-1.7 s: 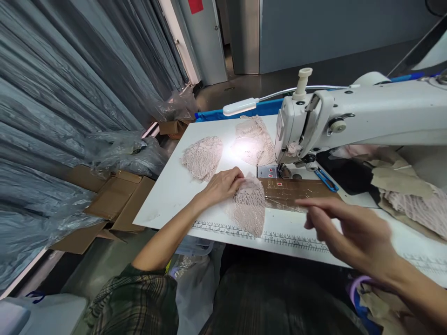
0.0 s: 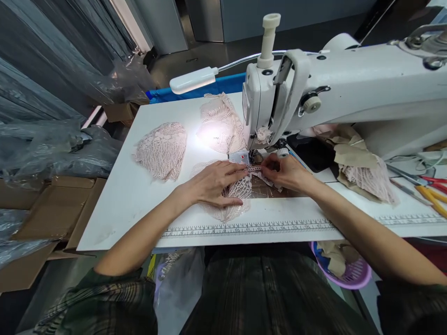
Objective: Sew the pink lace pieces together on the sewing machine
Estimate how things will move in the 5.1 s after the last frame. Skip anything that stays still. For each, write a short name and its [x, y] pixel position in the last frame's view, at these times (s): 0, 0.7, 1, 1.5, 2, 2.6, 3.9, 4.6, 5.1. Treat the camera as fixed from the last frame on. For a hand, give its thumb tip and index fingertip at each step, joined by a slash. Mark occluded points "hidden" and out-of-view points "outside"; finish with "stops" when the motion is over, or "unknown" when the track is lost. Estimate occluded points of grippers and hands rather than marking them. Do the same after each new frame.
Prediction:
pink lace piece: [227, 191] [222, 182] [226, 190] [222, 187] [221, 185] [222, 186] stops
left hand: [242, 204]/[252, 177] [252, 214]/[254, 173] [238, 175]/[238, 168] [243, 189]/[245, 188] [243, 192]/[247, 191] [244, 188]/[247, 187] [245, 190]/[250, 190] stops
right hand: [263, 172]/[263, 173] [262, 178]/[266, 176] [264, 182]/[260, 180] [257, 178]/[253, 178] [256, 178]/[245, 169] [259, 175]/[246, 167] [260, 174]/[247, 167] [267, 179]/[251, 175] [270, 175]/[254, 168]

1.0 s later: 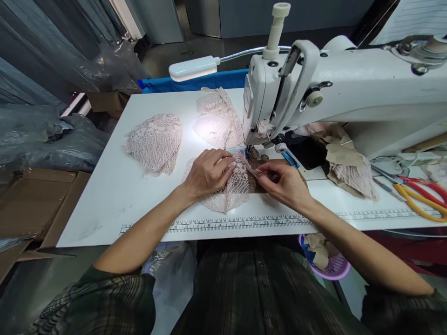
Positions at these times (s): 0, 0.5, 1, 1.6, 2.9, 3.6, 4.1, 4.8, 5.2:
left hand: [235, 169]/[234, 163] [239, 184]/[240, 184] [239, 186]/[243, 187] [241, 183]/[243, 182] [242, 185]/[246, 184] [242, 186]/[243, 186] [242, 187]/[245, 185] [244, 191]/[246, 187] [239, 177]/[243, 166]
right hand: [260, 177]/[257, 175] [254, 173]/[249, 174] [252, 174]/[241, 165] [255, 171]/[242, 163] [256, 170]/[243, 163] [262, 175]/[247, 171] [266, 171]/[250, 163] [258, 182]/[243, 177] [258, 181]/[244, 176]

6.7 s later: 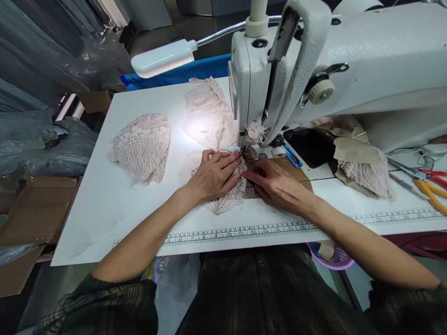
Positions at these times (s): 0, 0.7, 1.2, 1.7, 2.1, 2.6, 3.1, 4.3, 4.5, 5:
pink lace piece: [214, 181] [215, 182] [214, 182] [215, 176] [215, 175] [214, 174] [215, 175] [215, 172] stops
left hand: [239, 176]/[243, 163] [241, 176]/[245, 164] [240, 176]/[244, 162] [239, 168]/[243, 155] [240, 167]/[239, 151] [243, 188]/[242, 186] [240, 178]/[241, 178] [243, 194]/[245, 189] stops
right hand: [257, 182]/[243, 178] [256, 182]/[241, 177] [256, 182]/[240, 175] [255, 176]/[241, 168] [267, 166]/[259, 155] [269, 167]/[260, 158] [265, 170]/[254, 160] [257, 180]/[242, 175] stops

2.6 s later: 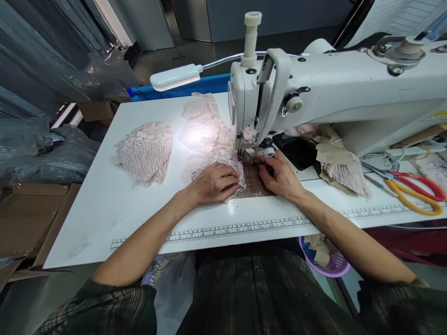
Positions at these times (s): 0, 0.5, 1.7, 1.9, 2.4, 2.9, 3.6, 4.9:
left hand: [239, 187]/[238, 186] [237, 177]/[237, 178] [239, 193]/[241, 189] [240, 189]/[241, 188] [239, 191]/[241, 191] [241, 190]/[238, 189] [239, 185]/[240, 176] [235, 174]/[238, 162]
right hand: [262, 168]/[254, 161] [258, 171]/[249, 163] [252, 180]/[238, 176] [252, 181]/[238, 176] [252, 181]/[239, 177] [251, 181]/[238, 175] [248, 175]/[239, 166] [256, 163]/[252, 169]

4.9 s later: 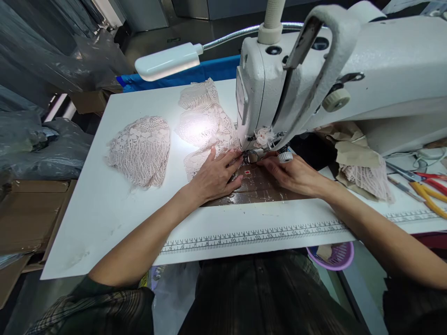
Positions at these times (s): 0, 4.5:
left hand: [242, 177]/[244, 162] [240, 179]/[233, 162]
right hand: [266, 165]/[260, 171] [279, 149]/[283, 150]

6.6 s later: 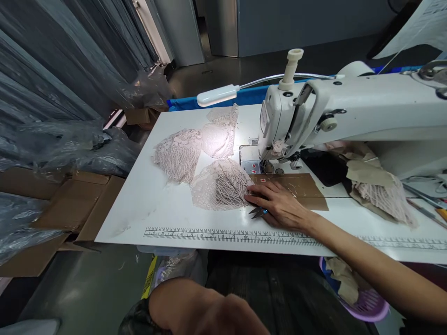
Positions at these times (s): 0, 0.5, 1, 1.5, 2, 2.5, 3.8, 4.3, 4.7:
pink lace piece: [221, 185] [230, 197] [228, 238] [228, 228] stops
chain of sewn pink lace pieces: [219, 133] [219, 133] [227, 163] [226, 157] [226, 157] [224, 155] [228, 157] stops
blue thread snips: [259, 212] [264, 222] [281, 256] [254, 194] [253, 193] hidden [313, 184] stops
right hand: [264, 211]/[245, 199] [264, 222]/[255, 222] [278, 260]/[260, 258] [256, 191]/[270, 203] [252, 194]/[265, 201] [295, 184]/[296, 179] unknown

